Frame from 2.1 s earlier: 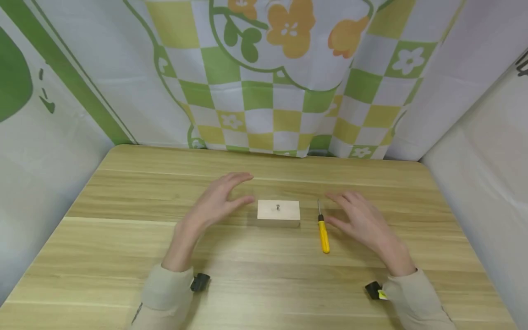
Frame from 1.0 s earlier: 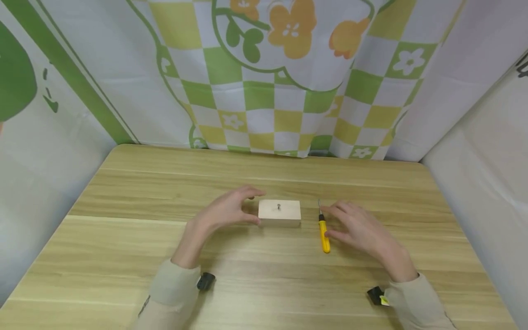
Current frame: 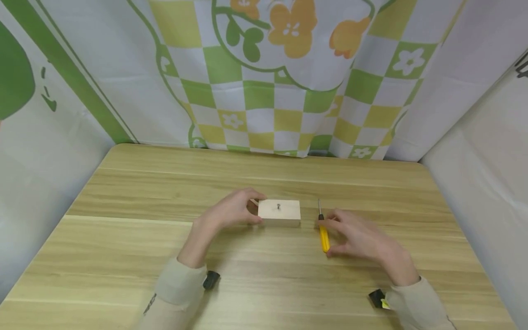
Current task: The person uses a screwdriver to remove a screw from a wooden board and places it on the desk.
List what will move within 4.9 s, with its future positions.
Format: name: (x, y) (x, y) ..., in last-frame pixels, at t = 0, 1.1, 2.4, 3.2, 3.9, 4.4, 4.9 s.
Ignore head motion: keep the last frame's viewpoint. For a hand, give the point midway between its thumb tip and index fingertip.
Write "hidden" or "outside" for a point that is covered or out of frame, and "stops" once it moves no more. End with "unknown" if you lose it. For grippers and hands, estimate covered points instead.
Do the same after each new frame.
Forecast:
yellow-handled screwdriver: (323, 228) (319, 224) (320, 201) (297, 194) (283, 190) (282, 187) (279, 187)
right hand: (312, 237) (309, 236) (316, 197) (292, 187) (279, 182) (271, 177) (269, 175)

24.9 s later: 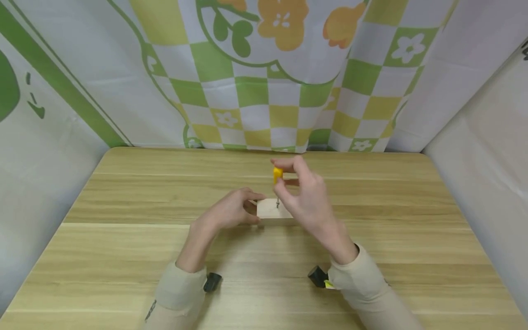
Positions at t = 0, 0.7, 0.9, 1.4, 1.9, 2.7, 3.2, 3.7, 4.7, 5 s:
yellow-handled screwdriver: (277, 182) (278, 182) (279, 182) (280, 182) (282, 182) (295, 179) (303, 180) (311, 181) (323, 186) (322, 188)
small metal screw: (277, 204) (277, 204) (278, 205) (278, 205) (279, 204) (279, 207) (279, 206) (278, 205) (270, 200) (259, 199)
left hand: (257, 207) (257, 208) (257, 208) (257, 208) (257, 208) (264, 204) (272, 205) (273, 207) (263, 198) (254, 198)
right hand: (270, 174) (268, 173) (269, 173) (270, 172) (271, 171) (288, 166) (294, 168) (302, 171) (316, 183) (319, 191)

